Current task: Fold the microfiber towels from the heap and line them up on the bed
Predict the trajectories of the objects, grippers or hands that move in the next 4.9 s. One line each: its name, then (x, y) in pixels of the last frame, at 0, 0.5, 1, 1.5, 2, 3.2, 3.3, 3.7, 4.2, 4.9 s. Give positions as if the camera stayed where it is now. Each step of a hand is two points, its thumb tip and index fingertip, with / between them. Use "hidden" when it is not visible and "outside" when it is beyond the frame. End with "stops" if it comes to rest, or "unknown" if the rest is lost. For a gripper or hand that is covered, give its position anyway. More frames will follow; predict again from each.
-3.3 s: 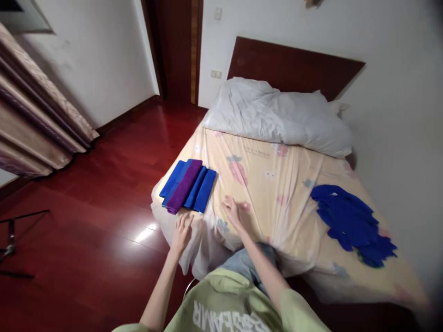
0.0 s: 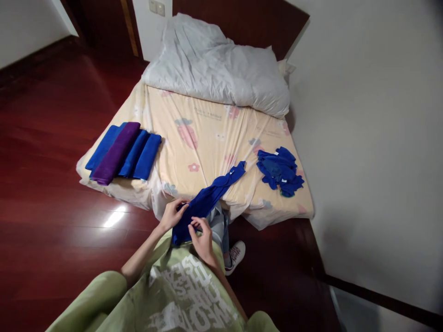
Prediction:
blue microfiber towel: (206, 200) (215, 203) (212, 220) (203, 222) (208, 219) (213, 186) (215, 183) (216, 189) (213, 191) (224, 154)
left hand: (189, 205)/(190, 203) (185, 232)/(199, 228) (160, 218)/(171, 207) (154, 206)/(150, 209) (138, 200)/(144, 200) (122, 150)/(130, 147) (125, 148)/(132, 144) (123, 152)/(127, 152) (144, 137)/(144, 140) (156, 152)/(161, 151)
right hand: (192, 225)/(191, 218) (220, 217)/(210, 214) (253, 221)/(248, 216) (255, 230)/(255, 230) (267, 228)/(270, 227) (302, 205)/(302, 201) (305, 201)/(305, 199) (310, 209)/(307, 205) (301, 187)/(299, 188) (277, 181)/(274, 180)

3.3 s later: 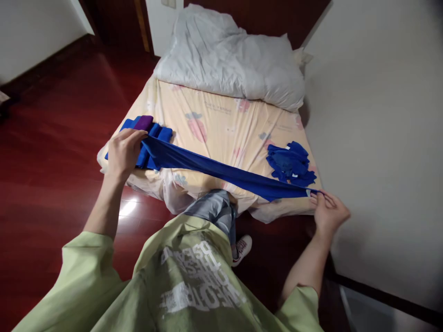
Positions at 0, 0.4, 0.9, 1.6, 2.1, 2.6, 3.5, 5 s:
blue microfiber towel: (226, 173) (228, 179) (224, 182) (235, 147) (222, 166) (219, 167) stops
left hand: (144, 137)/(150, 134) (143, 140)/(145, 141) (159, 128)/(159, 131) (169, 144)/(173, 143) (165, 172)/(170, 173) (181, 163)/(179, 164) (190, 157)/(189, 138) (190, 213)/(196, 209)
right hand: (316, 194)/(317, 192) (322, 202)/(319, 198) (313, 180)/(310, 181) (287, 175)/(284, 174) (269, 193)/(269, 192) (261, 184)/(261, 181) (266, 162)/(265, 159) unknown

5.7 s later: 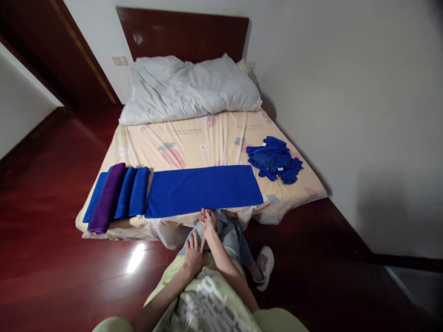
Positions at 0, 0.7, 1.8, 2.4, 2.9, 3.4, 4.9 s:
blue microfiber towel: (205, 190) (205, 188) (206, 190) (206, 188) (198, 185) (193, 170) (192, 178)
left hand: (204, 250)/(204, 235) (200, 202)/(201, 206) (204, 163)/(204, 163) (203, 159)/(205, 159) (186, 141)/(184, 143) (147, 148)/(148, 145) (130, 169)/(133, 168)
right hand: (206, 208)/(208, 208) (209, 206)/(208, 210) (210, 208)/(208, 212) (205, 208)/(202, 210) (230, 190)/(234, 185) (232, 152)/(233, 147) (246, 162)/(245, 158)

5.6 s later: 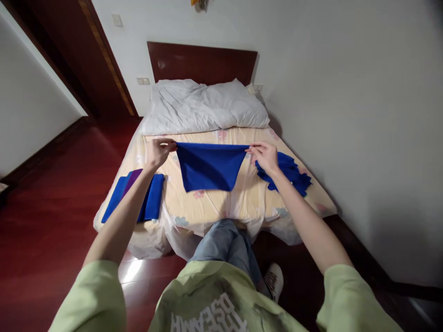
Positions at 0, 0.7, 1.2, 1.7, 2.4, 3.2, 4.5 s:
blue microfiber towel: (210, 166) (207, 191) (206, 192) (206, 193) (206, 197) (206, 195) (205, 191)
left hand: (178, 144)/(176, 145) (183, 215)/(184, 215) (182, 214)/(182, 213) (189, 190)/(187, 194) (188, 169)/(187, 169) (187, 168)/(187, 170) (196, 204)/(193, 195)
right hand: (247, 146)/(249, 147) (231, 210)/(230, 210) (231, 209)/(232, 210) (225, 190)/(226, 192) (219, 170)/(220, 172) (223, 169)/(222, 172) (218, 193)/(218, 186)

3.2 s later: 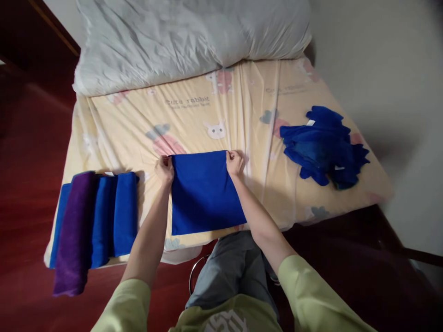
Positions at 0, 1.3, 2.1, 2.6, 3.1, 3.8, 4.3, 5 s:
blue microfiber towel: (205, 192) (203, 190) (203, 190) (203, 190) (204, 198) (205, 201) (205, 203) (203, 194)
left hand: (169, 157)/(169, 158) (190, 222)/(185, 206) (176, 251)/(177, 235) (178, 232)/(187, 220) (173, 246)/(183, 233) (168, 238)/(176, 228) (168, 236)/(174, 225) (170, 227)/(172, 224)
right hand: (228, 151)/(227, 155) (224, 199)/(222, 185) (250, 231)/(246, 216) (242, 227)/(232, 218) (245, 235)/(234, 228) (244, 232)/(234, 223) (244, 225)/(237, 219) (242, 220)/(242, 222)

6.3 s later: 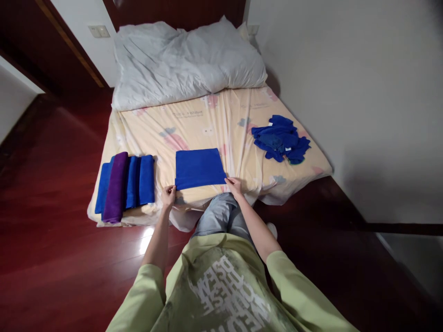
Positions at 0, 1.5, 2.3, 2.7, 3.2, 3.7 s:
blue microfiber towel: (200, 169) (199, 167) (201, 184) (200, 183) (200, 178) (200, 177)
left hand: (175, 186)/(175, 187) (184, 186)/(189, 178) (175, 207)/(183, 194) (175, 198)/(178, 193) (175, 192)/(175, 192) (175, 190)/(174, 190)
right hand: (225, 178)/(226, 179) (220, 182)/(213, 174) (230, 199)/(219, 189) (228, 194)/(221, 188) (226, 183)/(228, 190) (226, 182)/(226, 187)

